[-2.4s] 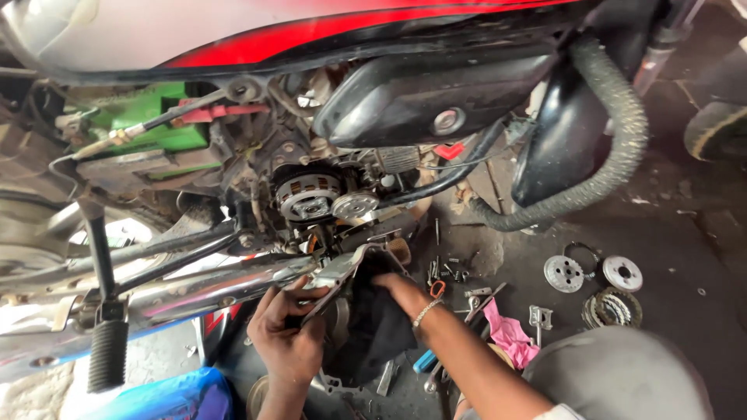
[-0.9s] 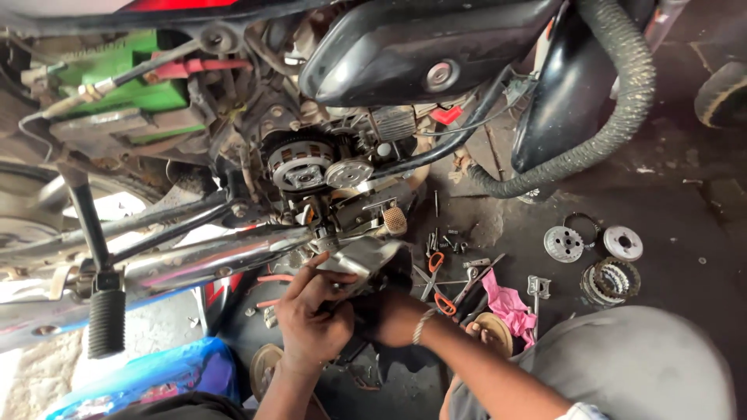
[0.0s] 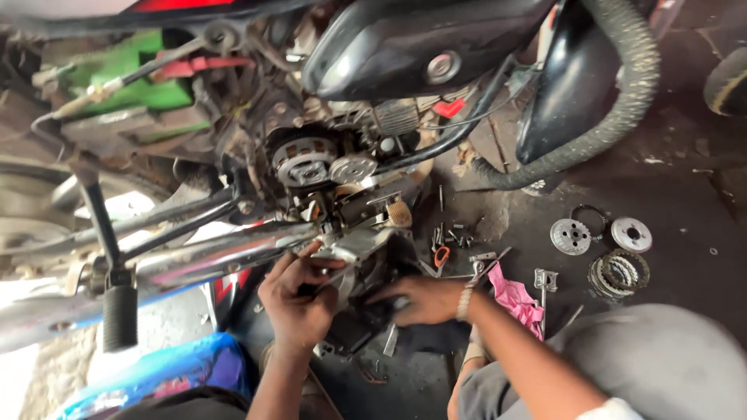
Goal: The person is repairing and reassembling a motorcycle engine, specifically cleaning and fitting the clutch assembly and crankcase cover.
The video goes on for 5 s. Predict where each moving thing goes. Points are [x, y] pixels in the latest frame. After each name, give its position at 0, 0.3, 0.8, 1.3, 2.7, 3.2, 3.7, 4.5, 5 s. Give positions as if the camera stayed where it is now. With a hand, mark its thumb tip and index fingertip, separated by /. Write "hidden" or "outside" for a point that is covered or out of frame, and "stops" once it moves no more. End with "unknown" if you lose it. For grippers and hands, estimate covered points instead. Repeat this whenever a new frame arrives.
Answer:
silver crankcase cover: [360, 280] [357, 278] [367, 275] [379, 310] [332, 262] [341, 253] [344, 248] [347, 278] [345, 275]
dark rag: [391, 315] [360, 328] [363, 328] [448, 330] [455, 312] [353, 294] [344, 293] [504, 272] [416, 288]
left hand: [322, 286]/[316, 286] [324, 287]/[318, 288] [331, 289]/[326, 291] [355, 287]/[354, 291] [259, 264]/[249, 264] [302, 270]/[290, 276] [307, 272]/[302, 277] [295, 276]/[291, 276] [298, 272]/[294, 274]
right hand: [399, 325]/[367, 301] [365, 354]/[349, 312] [372, 338]/[370, 332] [438, 321]/[425, 319] [438, 282]/[420, 276] [343, 293]/[345, 282] [345, 299]/[321, 279] [480, 256]/[486, 255] [417, 282]/[411, 246]

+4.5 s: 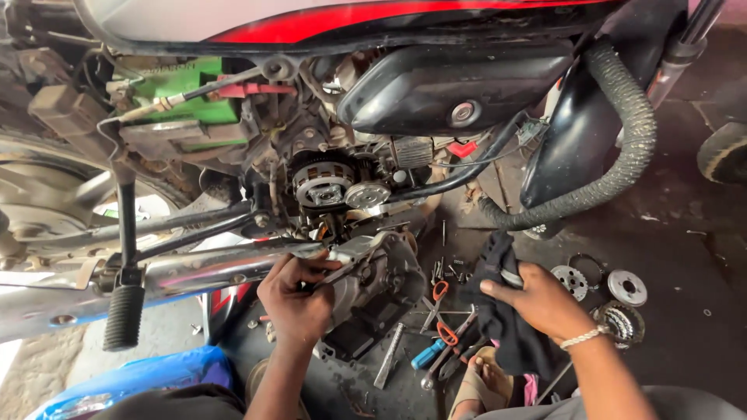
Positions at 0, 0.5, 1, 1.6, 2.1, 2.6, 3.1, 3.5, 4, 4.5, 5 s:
silver crankcase cover: [364, 292] [363, 289] [348, 282] [357, 284] [356, 288] [357, 286] [359, 290] [360, 290] [355, 290] [362, 282] [355, 285]
dark rag: [504, 306] [421, 311] [383, 301] [395, 305] [407, 298] [402, 306] [456, 309] [451, 300] [463, 303] [455, 364] [444, 370]
left hand: [318, 284]/[315, 283] [321, 281]/[318, 282] [316, 279]/[313, 278] [320, 278]/[317, 277] [319, 279]/[316, 278] [327, 275]/[323, 274] [318, 273]/[315, 274] [309, 272]/[302, 277] [294, 274]/[289, 272] [305, 268]/[300, 266] [304, 266]/[300, 266]
right hand: [484, 288]/[489, 288] [423, 305]/[421, 271] [407, 312]/[388, 293] [418, 313]/[411, 303] [413, 321]/[401, 276] [413, 318]/[405, 296] [451, 304]/[447, 284] [440, 280]/[440, 281] [446, 271]/[456, 277] [437, 365]/[431, 346] [460, 357]/[453, 348]

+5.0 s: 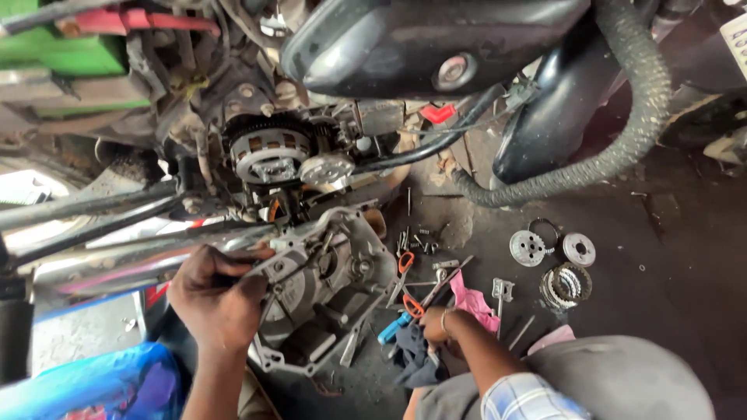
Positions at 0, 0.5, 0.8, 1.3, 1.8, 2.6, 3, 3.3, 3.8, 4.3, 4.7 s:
silver crankcase cover: [321, 292] [321, 290] [316, 290] [303, 298] [307, 302] [309, 297] [313, 300] [305, 306] [298, 298] [296, 281] [302, 270]
dark rag: [414, 356] [414, 356] [414, 356] [414, 356] [414, 356] [407, 354] [406, 353] [382, 320] [361, 300] [367, 284] [371, 283]
orange-handled scissors: [404, 283] [404, 283] [414, 294] [432, 310] [418, 323] [393, 349] [428, 383] outside [277, 340] [271, 302] [275, 306]
left hand: [252, 276]/[246, 277] [255, 287]/[241, 287] [252, 289]/[236, 289] [244, 286]/[242, 287] [240, 284]/[234, 293] [249, 282]/[239, 287] [251, 280]/[242, 285] [253, 285]/[246, 291] [268, 288]/[259, 288] [272, 284]/[265, 280] [291, 288]/[284, 285]
right hand: [433, 335]/[425, 326] [408, 311]/[417, 274] [412, 306]/[409, 276] [458, 312]/[461, 307] [424, 347]/[452, 348] [401, 354]/[422, 335] [434, 336]/[470, 344] [422, 297]/[445, 307] [380, 276]/[394, 276] [393, 274]/[410, 276] [390, 274]/[398, 271]

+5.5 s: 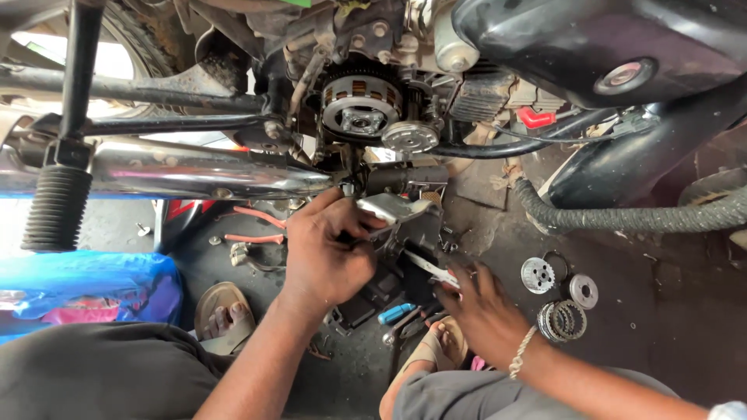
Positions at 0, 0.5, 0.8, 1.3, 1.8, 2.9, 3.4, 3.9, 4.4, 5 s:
silver crankcase cover: [379, 251] [386, 249] [382, 259] [390, 259] [392, 263] [375, 259] [390, 262] [389, 281] [410, 293] [395, 276]
dark rag: [418, 271] [411, 265] [422, 266] [419, 277] [469, 333] [504, 359] stops
orange-handled scissors: [441, 274] [452, 276] [462, 276] [455, 272] [514, 348] hidden hidden hidden hidden hidden
pink cloth: [545, 386] [545, 386] [545, 386] [545, 386] [545, 386] hidden hidden hidden [485, 259] [455, 292]
left hand: [356, 242]/[351, 238] [359, 243]/[355, 237] [349, 234]/[343, 232] [361, 238]/[355, 235] [346, 227]/[344, 229] [323, 216]/[313, 222] [330, 225]/[322, 226] [322, 236]/[308, 241] [328, 256]/[306, 255] [341, 248]/[336, 252]
right hand: [459, 317]/[442, 286] [457, 266]/[444, 264] [446, 288]/[462, 251] [461, 258]/[451, 262] [498, 340]/[499, 341] [578, 336]/[577, 337] [642, 352]/[633, 346] unknown

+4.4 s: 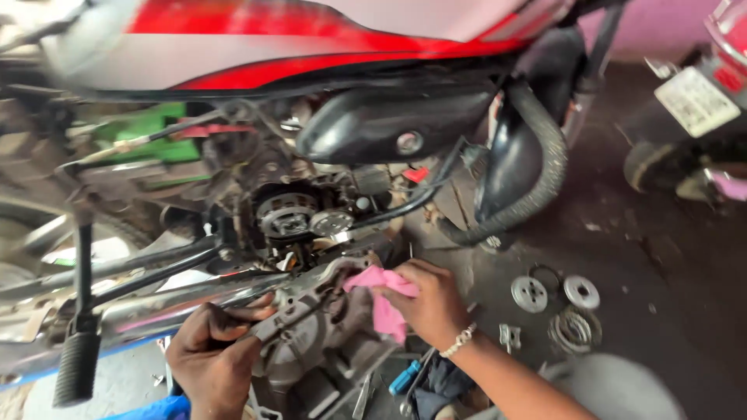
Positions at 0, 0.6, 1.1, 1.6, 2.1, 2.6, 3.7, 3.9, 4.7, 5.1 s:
silver crankcase cover: [324, 344] [317, 336] [322, 326] [325, 321] [305, 316] [311, 320] [310, 318] [317, 326] [304, 326] [296, 332]
pink cloth: [383, 297] [400, 332] [343, 341] [380, 377] [431, 343] [442, 299] [468, 307] [437, 325] [440, 320] [394, 298]
left hand: [254, 339]/[231, 343] [270, 330]/[261, 334] [283, 330]/[279, 331] [281, 333]/[270, 339] [262, 325]/[254, 332] [261, 321]/[260, 324] [260, 316]/[257, 314] [263, 317]/[262, 316] [237, 321]/[224, 329] [224, 338]/[211, 338]
right hand: [377, 294]/[392, 276] [390, 329]/[383, 316] [339, 320]/[336, 300] [365, 373]/[369, 365] [428, 324]/[409, 313] [457, 283]/[450, 279] [482, 288]/[475, 277] [456, 307]/[446, 303] [427, 264]/[415, 261] [390, 274]/[386, 263]

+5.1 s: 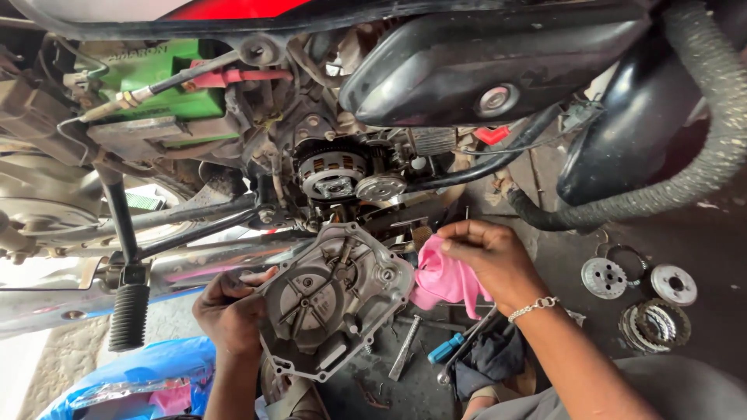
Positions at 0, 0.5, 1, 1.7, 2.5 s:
silver crankcase cover: [333, 301] [335, 306] [331, 308] [336, 320] [342, 313]
pink cloth: [446, 276] [420, 247] [388, 267] [370, 255] [449, 312]
left hand: [257, 300]/[244, 300] [260, 299]/[245, 300] [268, 297]/[252, 303] [274, 297]/[270, 298] [272, 286]/[268, 285]
right hand: [444, 252]/[440, 237] [423, 238]/[423, 216] [377, 247]/[390, 240] [358, 242]/[366, 232] [410, 282]/[424, 269]

